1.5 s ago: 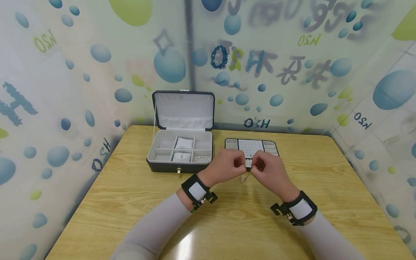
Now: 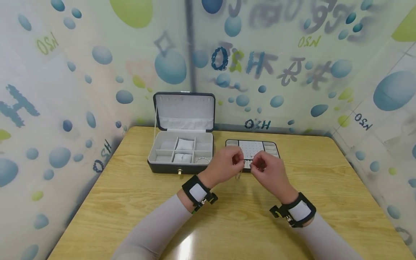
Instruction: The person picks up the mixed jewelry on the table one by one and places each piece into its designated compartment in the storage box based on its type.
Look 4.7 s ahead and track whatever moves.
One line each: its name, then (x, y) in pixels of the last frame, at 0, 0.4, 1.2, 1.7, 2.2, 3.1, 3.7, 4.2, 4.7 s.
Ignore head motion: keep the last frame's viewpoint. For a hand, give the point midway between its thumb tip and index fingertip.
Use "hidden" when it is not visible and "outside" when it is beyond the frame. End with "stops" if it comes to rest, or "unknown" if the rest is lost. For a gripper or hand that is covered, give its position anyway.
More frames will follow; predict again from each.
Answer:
thin silver chain necklace: (239, 171) (237, 165) (216, 150) (204, 142) (191, 140) stops
left hand: (238, 161) (233, 156) (217, 143) (200, 132) (190, 129) (184, 127) stops
right hand: (250, 165) (245, 162) (215, 139) (207, 129) stops

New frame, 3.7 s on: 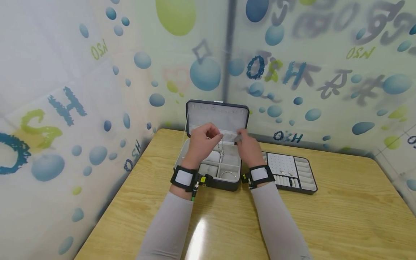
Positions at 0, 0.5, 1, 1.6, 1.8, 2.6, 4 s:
thin silver chain necklace: (221, 149) (221, 149) (220, 149) (221, 150) (221, 150) (220, 133) (228, 123)
left hand: (217, 135) (217, 136) (217, 136) (217, 137) (217, 136) (216, 121) (225, 114)

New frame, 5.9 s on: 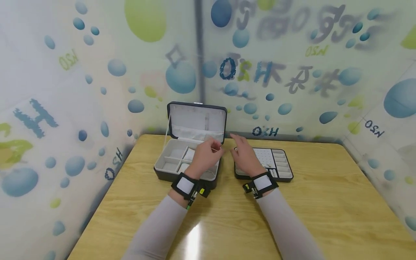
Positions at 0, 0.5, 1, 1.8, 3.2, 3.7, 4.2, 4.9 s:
jewelry organizer tray: (263, 163) (263, 163) (263, 163) (263, 163) (264, 163) (265, 158) (261, 155) (254, 145)
left hand: (220, 149) (236, 157) (239, 161) (237, 166) (235, 169) (235, 164) (229, 157) (218, 146)
right hand: (228, 141) (255, 149) (269, 153) (285, 164) (288, 166) (291, 160) (288, 159) (283, 152)

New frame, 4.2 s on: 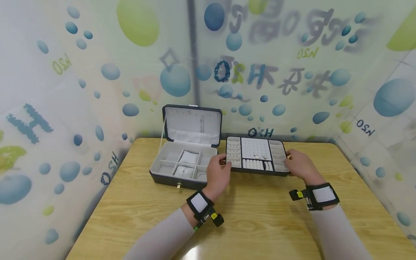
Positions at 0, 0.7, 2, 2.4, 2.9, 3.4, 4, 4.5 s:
jewelry organizer tray: (257, 155) (249, 146) (228, 150) (219, 152) (204, 153) (192, 152) (184, 154) (183, 156)
left hand: (224, 158) (214, 147) (192, 151) (182, 152) (167, 151) (154, 150) (148, 149) (148, 151)
right hand: (283, 159) (278, 152) (258, 156) (247, 159) (232, 161) (218, 160) (208, 163) (207, 164)

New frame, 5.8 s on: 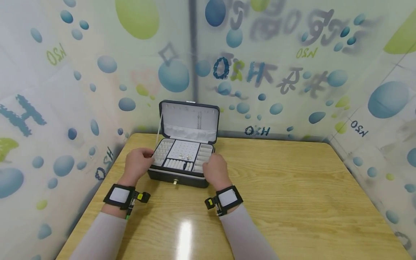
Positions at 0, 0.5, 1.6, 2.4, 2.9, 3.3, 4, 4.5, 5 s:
left hand: (149, 155) (149, 156) (151, 160) (151, 160) (149, 156) (149, 158) (153, 164) (153, 148) (154, 135)
right hand: (205, 163) (204, 163) (206, 162) (205, 163) (207, 161) (207, 161) (211, 157) (211, 150) (211, 140)

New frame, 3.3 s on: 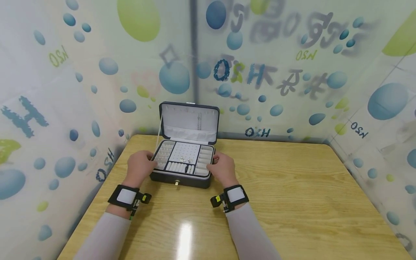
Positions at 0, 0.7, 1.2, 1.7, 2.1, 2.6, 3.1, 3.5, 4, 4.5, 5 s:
dark jewelry box with hinged lid: (185, 149) (187, 148) (187, 148) (187, 148) (187, 148) (187, 148) (186, 149) (186, 150) (186, 157) stops
left hand: (150, 160) (154, 165) (154, 149) (155, 137) (158, 135) (157, 134) (154, 134) (154, 133) (154, 134) (159, 141) (160, 147)
right hand: (207, 162) (211, 158) (212, 151) (212, 141) (211, 143) (212, 141) (213, 139) (214, 138) (213, 137) (214, 141) (211, 144)

